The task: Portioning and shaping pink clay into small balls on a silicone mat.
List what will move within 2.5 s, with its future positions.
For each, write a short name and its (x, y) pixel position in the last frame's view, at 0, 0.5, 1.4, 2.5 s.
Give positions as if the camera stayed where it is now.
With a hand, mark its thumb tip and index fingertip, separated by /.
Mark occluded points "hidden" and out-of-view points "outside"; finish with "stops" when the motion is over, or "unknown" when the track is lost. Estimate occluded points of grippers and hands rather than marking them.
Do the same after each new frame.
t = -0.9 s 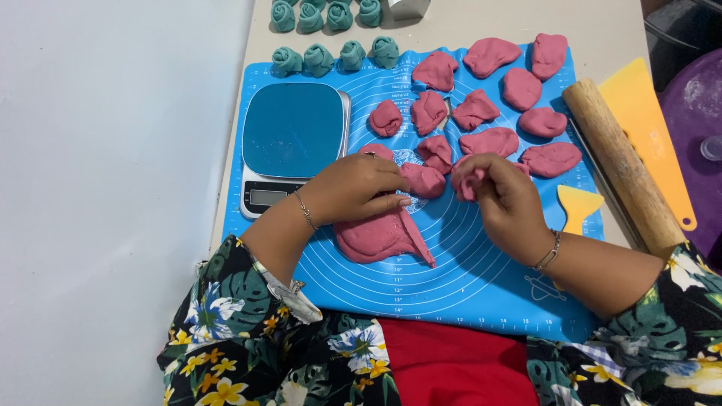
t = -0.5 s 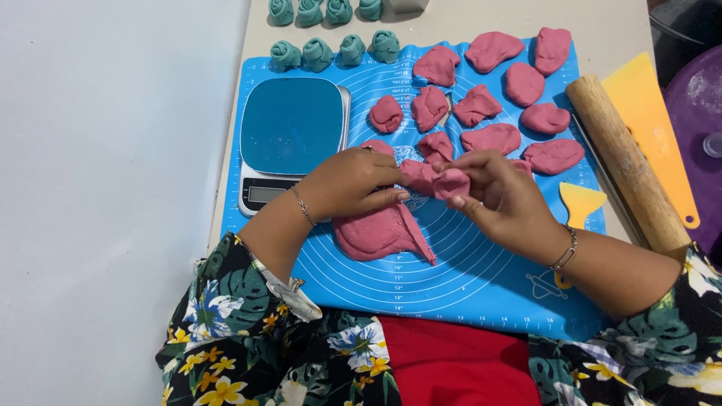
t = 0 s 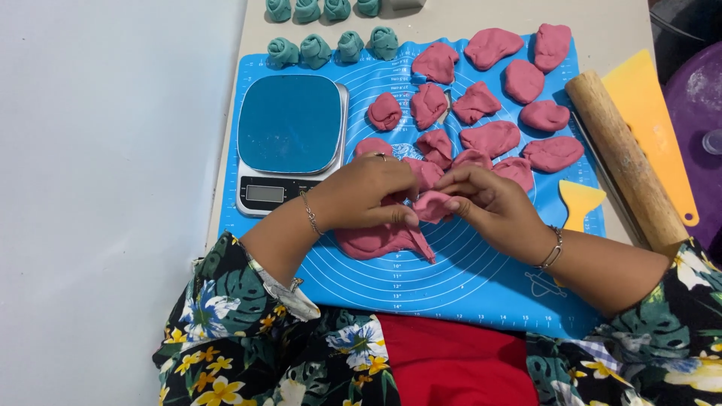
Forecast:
small pink clay piece: (432, 206) (435, 202) (419, 241) hidden
left hand: (420, 222)/(412, 200) (427, 211)/(413, 207) (415, 191)/(412, 195) (399, 236)/(409, 218)
right hand: (449, 195)/(435, 179) (456, 189)/(438, 181) (410, 269)/(419, 229) (466, 301)/(455, 294)

